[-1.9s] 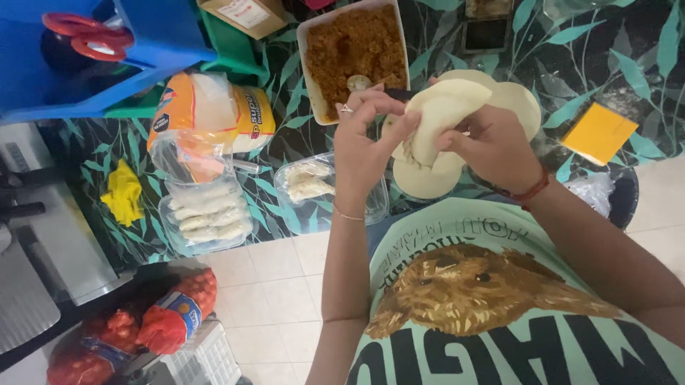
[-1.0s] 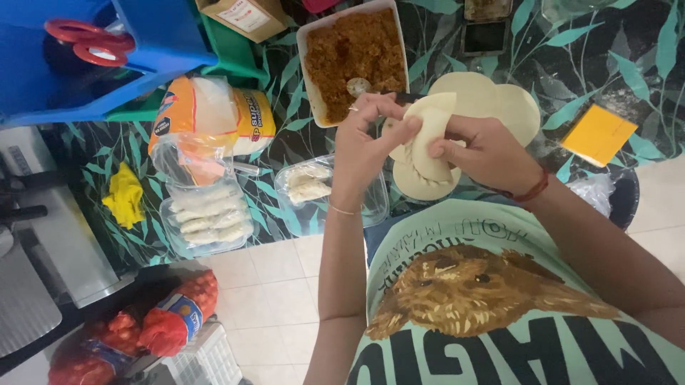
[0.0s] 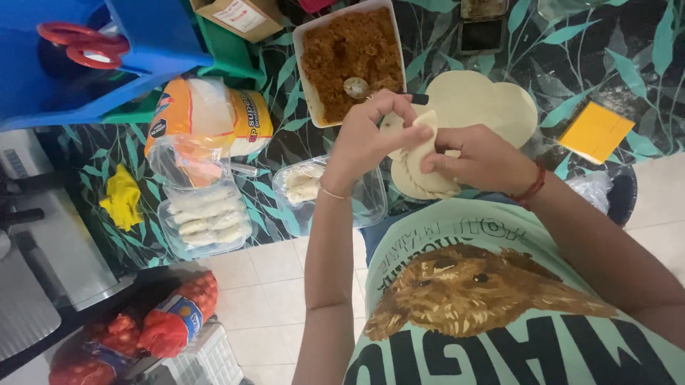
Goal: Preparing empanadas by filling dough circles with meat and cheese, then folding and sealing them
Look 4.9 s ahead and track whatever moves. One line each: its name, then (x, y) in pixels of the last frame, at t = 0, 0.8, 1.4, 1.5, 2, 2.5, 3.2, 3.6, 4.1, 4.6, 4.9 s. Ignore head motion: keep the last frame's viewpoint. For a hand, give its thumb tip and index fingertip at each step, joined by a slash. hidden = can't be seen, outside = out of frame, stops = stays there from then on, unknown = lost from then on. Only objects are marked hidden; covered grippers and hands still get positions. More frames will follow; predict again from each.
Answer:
folded empanada: (425, 157) (422, 174) (408, 129) (410, 133) (407, 138) (406, 144) (448, 162) (616, 111) (575, 116) (620, 184) (593, 170)
small dark stamp: hidden hidden hidden hidden hidden (421, 139) (476, 175) hidden hidden hidden hidden
clear plastic dough separator: hidden hidden hidden hidden hidden hidden hidden hidden hidden (502, 170) (518, 177)
left hand: (426, 130)/(420, 124) (416, 147)/(411, 141) (422, 155)/(402, 130) (419, 153)/(402, 134) (421, 152)/(409, 134) (429, 158)/(418, 136) (461, 178)/(454, 154) (508, 180)/(503, 149) (491, 149)/(484, 145) (501, 146)/(495, 131) (486, 181)/(501, 162)
right hand: (422, 160)/(422, 157) (416, 173)/(412, 158) (461, 91)/(452, 75) (483, 51)/(475, 38) (474, 43)/(474, 33) (435, 120)/(427, 117) (466, 189)/(447, 144) (591, 131)/(627, 97) (554, 133)/(587, 103) (600, 184)/(649, 166) (569, 172)/(612, 148)

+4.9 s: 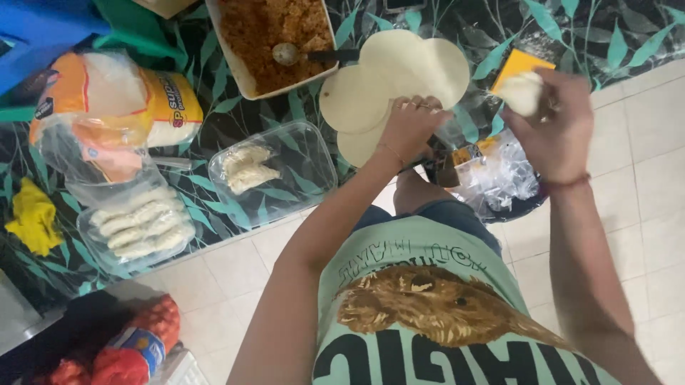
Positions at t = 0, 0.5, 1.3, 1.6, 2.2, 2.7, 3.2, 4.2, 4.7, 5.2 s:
folded empanada: (521, 93) (439, 94) (409, 87) (271, 172) (266, 189) (244, 200) (265, 191) stops
orange cheese slice: (518, 68) (518, 68) (518, 68) (518, 68) (518, 68) (523, 77) (520, 85) (556, 76) (555, 65) (595, 170)
clear plastic dough separator: (458, 126) (443, 90) (379, 106) (212, 199) (226, 200) (232, 190) (285, 157) hidden hidden hidden
left hand: (431, 140)/(442, 118) (424, 100)/(415, 107) (379, 94)/(384, 83) (225, 189)/(228, 184) (224, 203)/(218, 197) (277, 142)/(280, 136) (387, 99)/(395, 94) (539, 80)/(540, 88) (531, 56)/(480, 30) (599, 157)/(585, 168)
right hand: (503, 109)/(536, 74) (453, 95)/(433, 61) (385, 100)/(387, 80) (253, 185)/(241, 168) (261, 203)/(239, 183) (523, 95)/(542, 58) (521, 98)/(542, 71) (580, 60)/(583, 81) (574, 74)/(593, 83) (613, 183)/(595, 163)

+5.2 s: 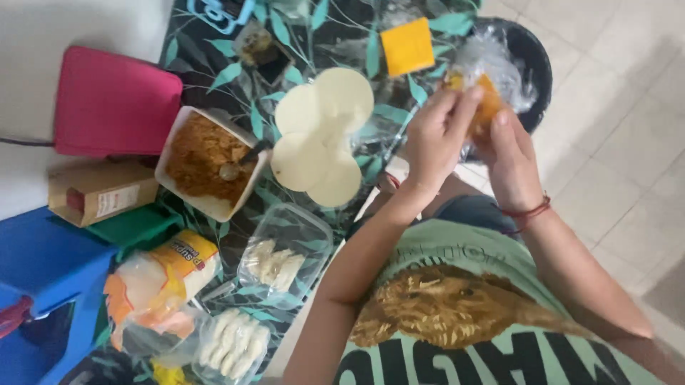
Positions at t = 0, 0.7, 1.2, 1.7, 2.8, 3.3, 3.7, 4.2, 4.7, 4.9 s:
orange cheese slice: (482, 103) outside outside outside outside outside outside outside outside outside
clear plastic cheese film: (467, 77) (532, 111) (477, 113) hidden hidden hidden hidden hidden hidden hidden
left hand: (469, 95)/(473, 107) (509, 95)/(502, 100) (473, 123)/(460, 113) outside outside outside outside outside (648, 126)/(665, 124) outside
right hand: (496, 109)/(483, 92) outside outside outside/(680, 121) (684, 173)/(669, 157) outside outside outside outside outside

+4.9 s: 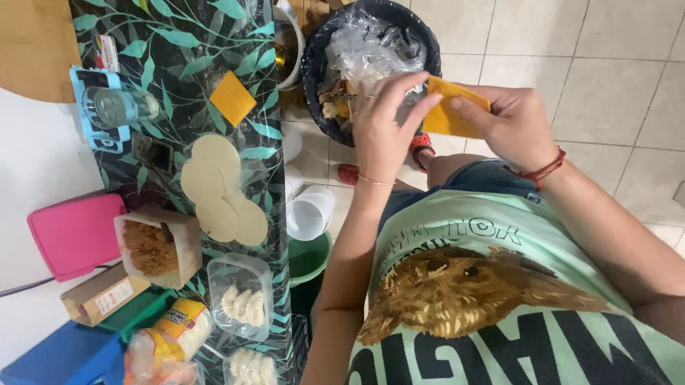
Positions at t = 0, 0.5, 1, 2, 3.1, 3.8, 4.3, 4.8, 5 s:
orange cheese slice: (453, 109) (448, 109) (443, 77) (430, 95) (427, 122) stops
left hand: (436, 93)/(424, 75) (427, 98)/(427, 83) (436, 103)/(439, 98) (394, 102)/(400, 101) (421, 117)/(419, 110) (425, 122)/(423, 117) (424, 122)/(423, 116) (426, 120)/(429, 117) (418, 112)/(423, 116)
right hand: (458, 101)/(448, 92) (467, 92)/(444, 94) (465, 93)/(437, 76) (447, 102)/(454, 53) (444, 102)/(451, 97) (446, 109)/(452, 101) (446, 109)/(452, 100) (458, 100)/(455, 105) (449, 101)/(449, 109)

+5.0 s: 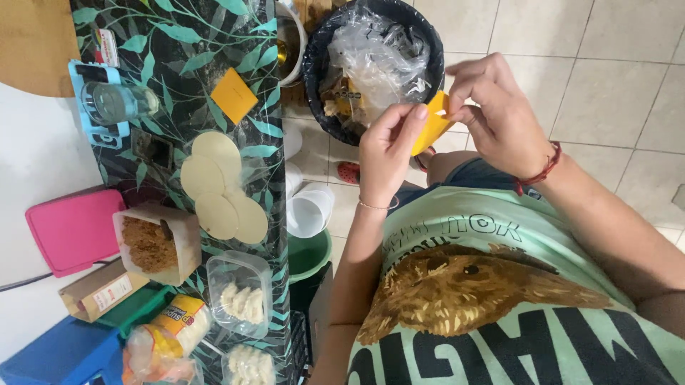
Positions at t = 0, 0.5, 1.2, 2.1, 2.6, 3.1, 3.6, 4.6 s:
orange cheese slice: (430, 124) (394, 106) (388, 94) (366, 124) (296, 151) (249, 176) (207, 184) (207, 185)
clear plastic cheese film: (442, 112) (439, 115) (427, 98) (417, 104) (327, 122) (321, 121) (309, 131) (286, 141)
left hand: (421, 114)/(426, 118) (357, 101)/(369, 95) (405, 114)/(368, 80) (373, 143)/(351, 110) (298, 168)/(288, 137) (254, 187)/(246, 165) (208, 192)/(195, 181) (277, 153)/(266, 131)
right hand: (453, 104)/(452, 112) (475, 83)/(478, 98) (416, 116)/(423, 79) (424, 92)/(418, 89) (334, 126)/(345, 116) (328, 119)/(325, 112) (311, 131)/(314, 123) (285, 136)/(289, 133)

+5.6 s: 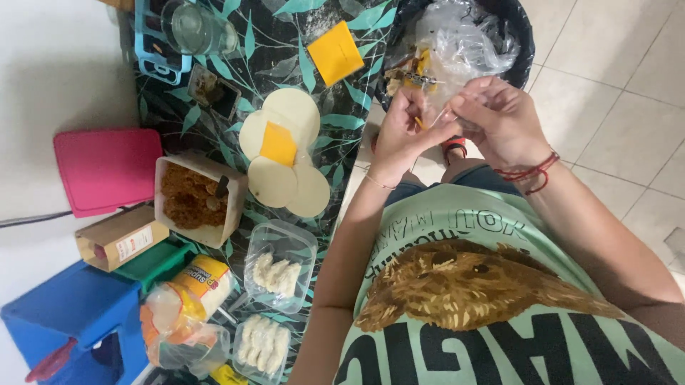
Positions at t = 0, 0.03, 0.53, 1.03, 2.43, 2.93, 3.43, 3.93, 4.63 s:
orange cheese slice: (278, 143) (278, 143) (278, 143) (278, 143) (276, 137) (294, 139) (273, 146) (271, 151) (266, 175)
clear plastic cheese film: (441, 111) (443, 108) (493, 103) (494, 68) hidden hidden hidden hidden hidden
left hand: (459, 131)/(430, 105) (459, 127)/(431, 102) (458, 113)/(458, 107) (387, 159)/(383, 156) (274, 141)/(271, 146) (292, 171)/(280, 163) (278, 180)/(264, 185) (249, 182)/(262, 180) (251, 183)/(260, 180)
right hand: (454, 96)/(462, 94) (458, 95)/(466, 93) (501, 87)/(511, 77) (478, 72)/(496, 61) (312, 120)/(310, 117) (298, 134)/(290, 124) (277, 138)/(271, 133) (274, 149)/(274, 144) (275, 172)/(269, 162)

